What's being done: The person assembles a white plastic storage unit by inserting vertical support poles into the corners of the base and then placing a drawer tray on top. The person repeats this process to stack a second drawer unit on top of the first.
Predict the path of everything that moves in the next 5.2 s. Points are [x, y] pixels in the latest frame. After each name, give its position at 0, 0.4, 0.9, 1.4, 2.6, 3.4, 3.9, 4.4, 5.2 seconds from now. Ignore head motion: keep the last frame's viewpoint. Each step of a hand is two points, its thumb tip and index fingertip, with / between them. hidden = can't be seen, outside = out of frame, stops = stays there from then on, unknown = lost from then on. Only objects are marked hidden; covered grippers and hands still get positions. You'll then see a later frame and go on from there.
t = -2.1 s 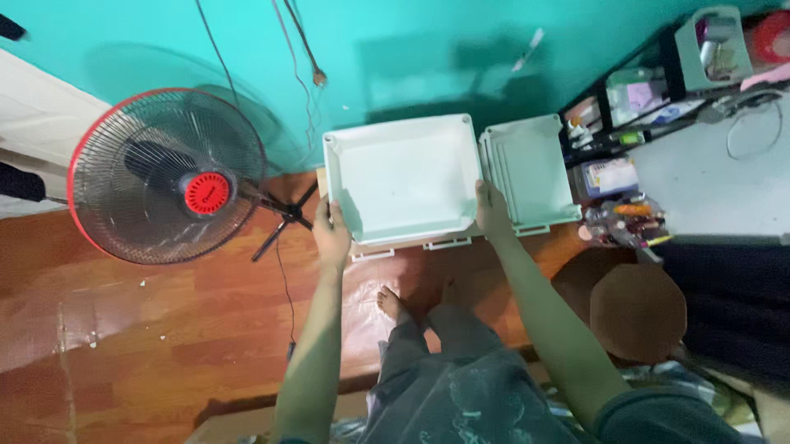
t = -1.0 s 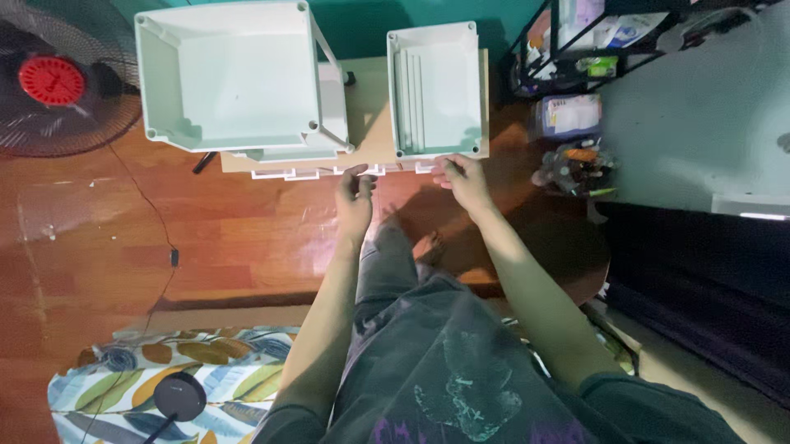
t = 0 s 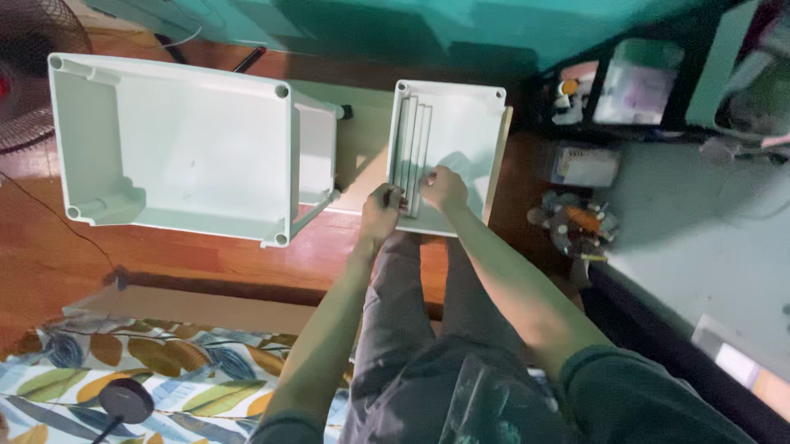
white plastic support pole: [422, 160] [434, 154] [399, 237] [387, 277] [286, 103] [261, 81] [138, 102] [115, 107] [167, 79]
left hand: [397, 189]/[403, 193] [400, 194]/[405, 196] [398, 214]/[401, 202] [350, 282]/[342, 259] [164, 158]/[167, 122] [278, 143]/[233, 91] [275, 149]/[257, 111] stops
right hand: [424, 181]/[430, 179] [421, 174]/[434, 176] [449, 240]/[443, 224] [453, 245]/[455, 224] [355, 89]/[347, 86] [280, 66]/[290, 51] [140, 79]/[153, 59] [79, 43]/[126, 63] outside/[173, 36]

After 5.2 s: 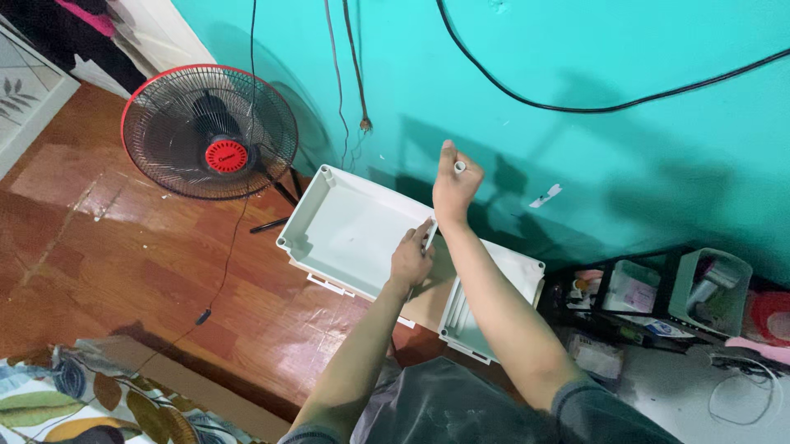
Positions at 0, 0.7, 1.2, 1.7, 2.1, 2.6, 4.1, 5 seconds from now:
right hand: [443, 143]/[452, 175] [428, 153]/[448, 179] [434, 145]/[452, 181] [422, 157]/[449, 181] [422, 175]/[450, 191] [426, 162]/[448, 184] stops

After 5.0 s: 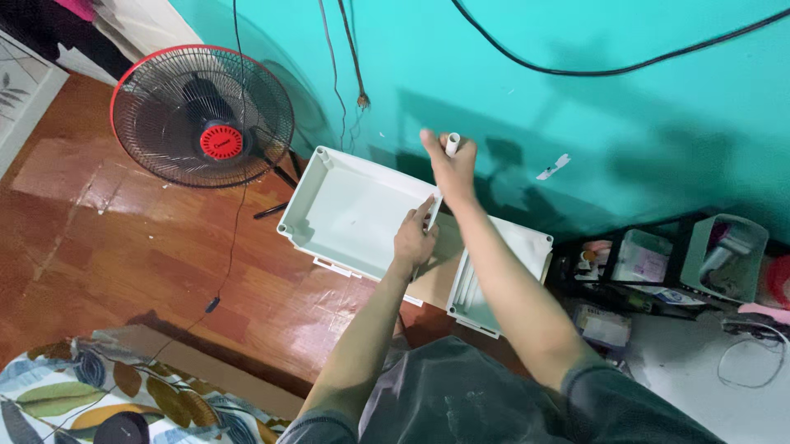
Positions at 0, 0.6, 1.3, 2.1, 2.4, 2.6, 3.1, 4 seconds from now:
white plastic support pole: [465, 285] [465, 285] [465, 285] [493, 262] [521, 238] [521, 224] [464, 241] [410, 256]
left hand: [435, 228]/[432, 196] [434, 227]/[430, 199] [480, 268]/[474, 251] [469, 276]/[466, 272] [483, 264]/[479, 253] [465, 261]/[463, 245] [412, 280]/[400, 258] [412, 276]/[403, 263]
right hand: [428, 131]/[445, 159] [426, 132]/[442, 163] [499, 250]/[500, 244] [479, 278]/[487, 281] [497, 254]/[498, 254] [490, 239]/[495, 230] [443, 246]/[454, 237] [411, 268]/[418, 258]

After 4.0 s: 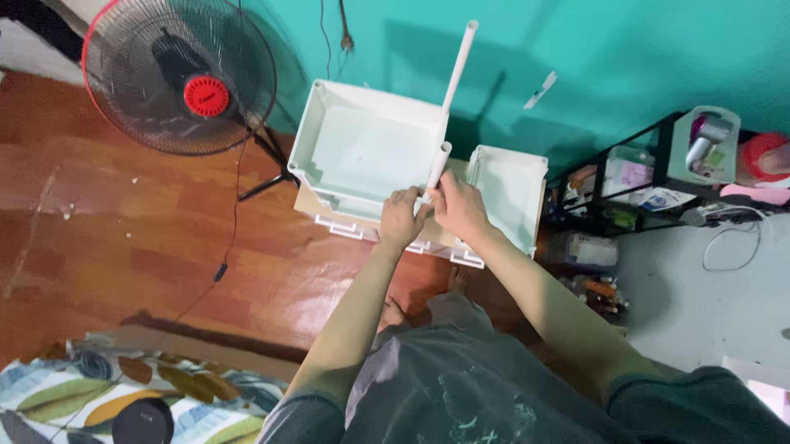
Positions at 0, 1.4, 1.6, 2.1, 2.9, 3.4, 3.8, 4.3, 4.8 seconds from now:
right hand: [433, 193]/[439, 181] [407, 154]/[431, 177] [407, 165]/[441, 177] [414, 160]/[446, 176] [417, 133]/[435, 166] [407, 143]/[436, 168] [411, 168]/[443, 177] [413, 159]/[433, 177] [409, 149]/[433, 174]

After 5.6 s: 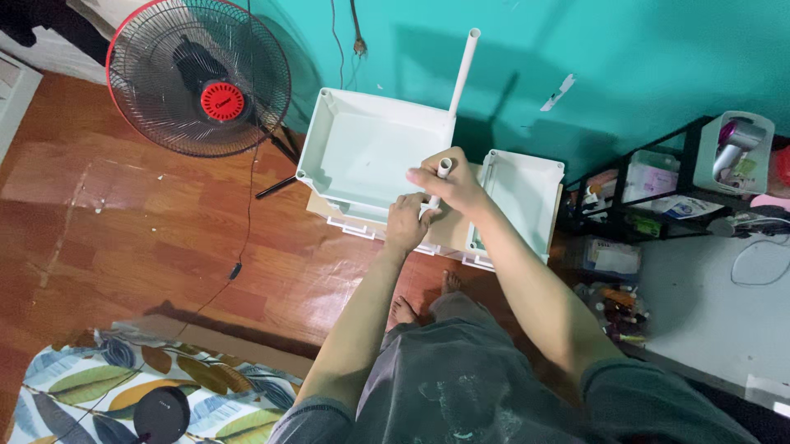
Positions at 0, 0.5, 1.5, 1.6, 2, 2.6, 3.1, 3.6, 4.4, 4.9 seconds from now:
white plastic support pole: [437, 187] [442, 185] [410, 185] stops
white plastic support pole: hidden hidden [488, 196] [492, 195] [497, 193] [517, 204] [412, 254] [317, 231] [313, 82] [342, 75]
left hand: [438, 212]/[428, 199] [436, 212]/[431, 198] [478, 233]/[473, 224] [480, 234]/[474, 226] [478, 234]/[474, 225] [478, 248]/[471, 239] [369, 295]/[362, 281] [277, 273]/[260, 259] [240, 97]/[252, 97] [292, 109]/[289, 83]
right hand: [413, 172]/[445, 188] [417, 152]/[440, 173] [486, 226]/[491, 226] [487, 226]/[495, 225] [488, 222]/[495, 226] [488, 234]/[483, 234] [422, 252]/[416, 253] [322, 224]/[319, 215] [301, 76]/[305, 78] [319, 69]/[328, 67]

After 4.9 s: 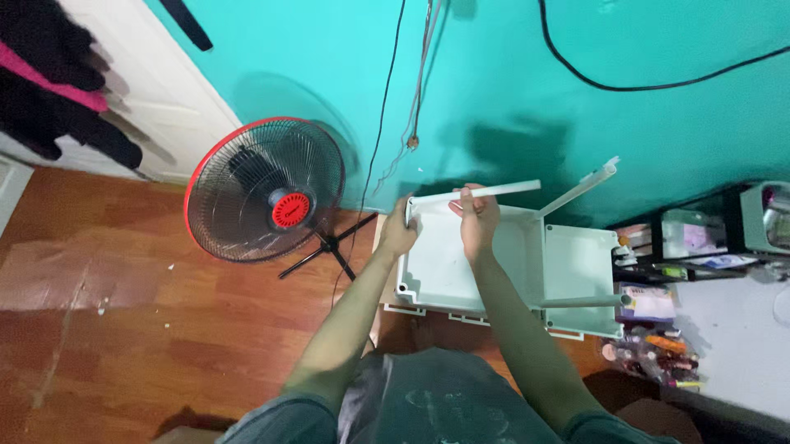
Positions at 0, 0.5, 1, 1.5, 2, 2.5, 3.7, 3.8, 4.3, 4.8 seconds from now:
white plastic support pole: [475, 192] [426, 176] [419, 180] [419, 174] [412, 183] stops
right hand: [464, 193]/[466, 187] [418, 188]/[422, 183] [401, 187]/[408, 180] [406, 137]/[417, 168] [385, 171]/[420, 179] [390, 169]/[420, 182] [391, 168]/[419, 182] [388, 163]/[418, 179] [392, 166]/[422, 179] [396, 157]/[415, 176]

